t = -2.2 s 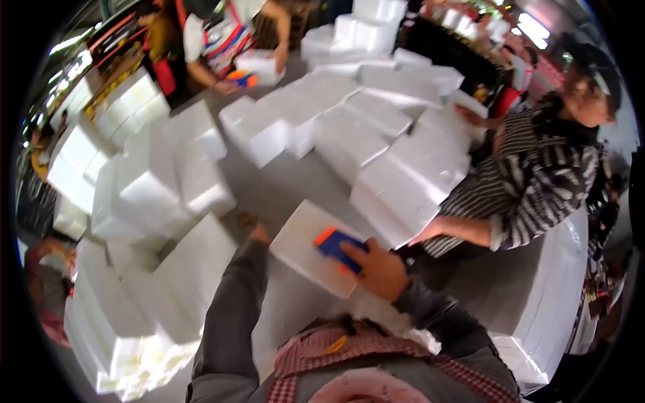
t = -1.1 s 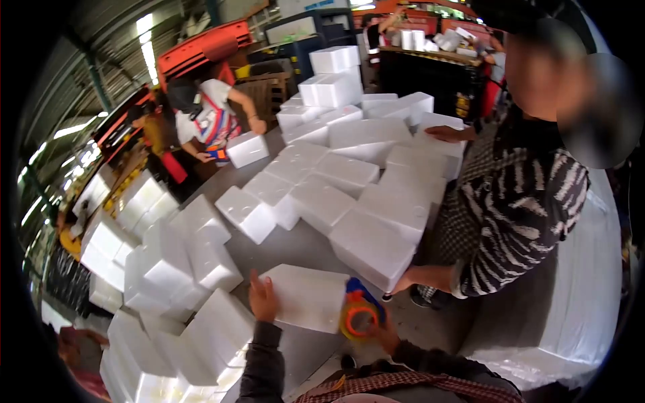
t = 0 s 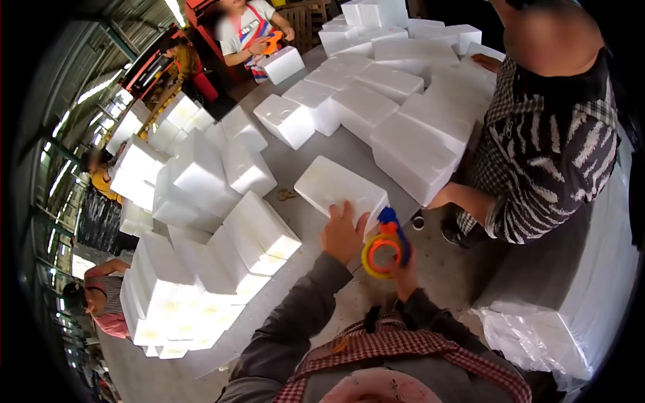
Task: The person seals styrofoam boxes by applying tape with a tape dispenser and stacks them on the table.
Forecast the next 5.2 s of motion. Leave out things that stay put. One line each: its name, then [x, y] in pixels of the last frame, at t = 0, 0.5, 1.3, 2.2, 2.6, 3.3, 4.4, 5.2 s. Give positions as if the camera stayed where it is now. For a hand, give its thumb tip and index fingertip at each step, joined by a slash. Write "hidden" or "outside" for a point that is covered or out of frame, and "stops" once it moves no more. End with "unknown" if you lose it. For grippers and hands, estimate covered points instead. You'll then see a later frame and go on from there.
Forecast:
blue and orange tape dispenser: [386, 247] [352, 262] [335, 184] [430, 185] [388, 222] [335, 200] [389, 215] [393, 193]
white styrofoam box: [341, 195] [345, 196] [286, 207] [227, 238] stops
white styrofoam box: [413, 158] [413, 158] [413, 158] [403, 163] [347, 196] [320, 183] [343, 195] [342, 178]
left hand: [358, 212]/[344, 194] [353, 188]/[345, 169] [220, 185]/[211, 194] [359, 148]/[362, 156] [305, 190]/[309, 187] [314, 184]/[328, 183] [331, 197]/[336, 180] [325, 166]/[313, 169]
right hand: [388, 262]/[400, 240] [358, 265]/[356, 241] [353, 197]/[329, 196] [432, 204]/[429, 191] [390, 239]/[387, 228] [351, 230]/[340, 200] [407, 236]/[396, 210] [400, 199]/[408, 189]

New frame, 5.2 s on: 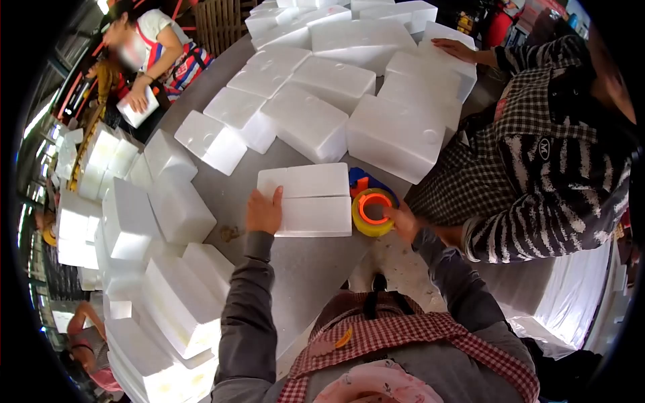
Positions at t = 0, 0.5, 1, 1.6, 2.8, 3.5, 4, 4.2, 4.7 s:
blue and orange tape dispenser: [372, 205] [354, 251] [362, 281] [353, 313] [323, 231] [375, 261] [373, 226] [369, 238] [354, 264]
white styrofoam box: [304, 199] [313, 211] [309, 210] [309, 220] [278, 233] [300, 224] [294, 231] [302, 212] [298, 235]
left hand: [279, 187]/[263, 193] [294, 210]/[278, 193] [308, 226]/[289, 206] [325, 215]/[320, 197] [258, 184]/[261, 185] [272, 211]/[269, 194] [254, 211]/[242, 204] [286, 207]/[277, 187] [294, 246]/[289, 224]
right hand: [384, 212]/[387, 195] [358, 267]/[370, 241] [362, 283]/[377, 257] [363, 319]/[369, 289] [357, 257]/[330, 229] [380, 281]/[386, 256] [385, 239]/[386, 214] [380, 251]/[380, 229] [358, 273]/[369, 246]

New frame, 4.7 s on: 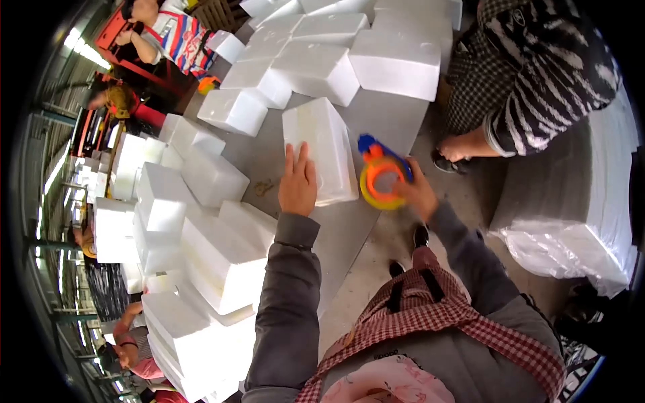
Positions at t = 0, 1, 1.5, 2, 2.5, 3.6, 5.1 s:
blue and orange tape dispenser: [383, 175] [412, 183] [262, 196] [345, 148] [372, 88] [394, 147] [366, 103]
white styrofoam box: [319, 151] [318, 169] [207, 221] [186, 269] stops
white styrofoam box: [315, 73] [315, 73] [315, 73] [315, 73] [320, 71] [341, 149] [341, 149]
left hand: [317, 161]/[309, 142] [327, 204]/[301, 184] [251, 281]/[236, 270] [266, 212]/[254, 203] [292, 66]/[282, 82] [285, 151]/[269, 161] [284, 118]/[321, 114]
right hand: [388, 182]/[394, 157] [433, 200]/[412, 173] [308, 218]/[279, 230] [369, 162]/[350, 137] [385, 106]/[377, 100] [414, 166]/[402, 127] [395, 119]/[375, 73]

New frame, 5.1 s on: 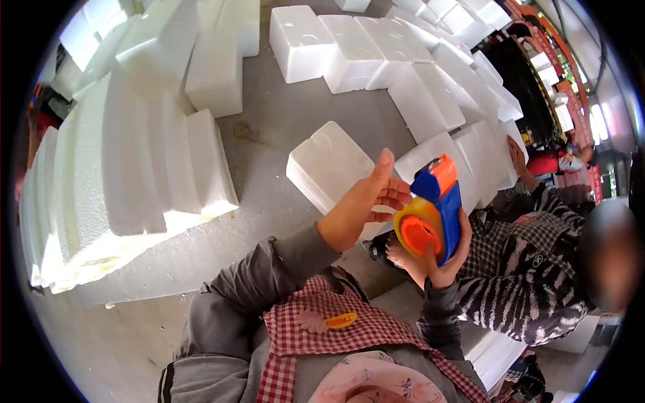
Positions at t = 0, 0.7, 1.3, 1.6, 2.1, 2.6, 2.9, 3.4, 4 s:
blue and orange tape dispenser: [430, 214] [390, 205] [396, 252] [374, 243] [383, 186] [362, 193] [339, 251] [284, 268] [349, 210]
white styrofoam box: [333, 171] [343, 184] [349, 178] [329, 176] [337, 138] [336, 154] [319, 183] [316, 182] [304, 171]
left hand: [390, 161]/[405, 188] [298, 143]/[296, 144] [349, 185]/[358, 156] [276, 147]/[284, 141] [347, 126]/[356, 106] [333, 176]/[341, 148] [328, 198]/[320, 168] [332, 190]/[335, 164] [302, 133]/[302, 133]
right hand: [432, 245]/[461, 212] [407, 237]/[404, 204] [394, 273]/[407, 254] [372, 261]/[390, 244] [389, 205]/[396, 188] [365, 209]/[379, 195] [337, 270]/[353, 250] [291, 275]/[295, 247] [348, 251]/[359, 218]

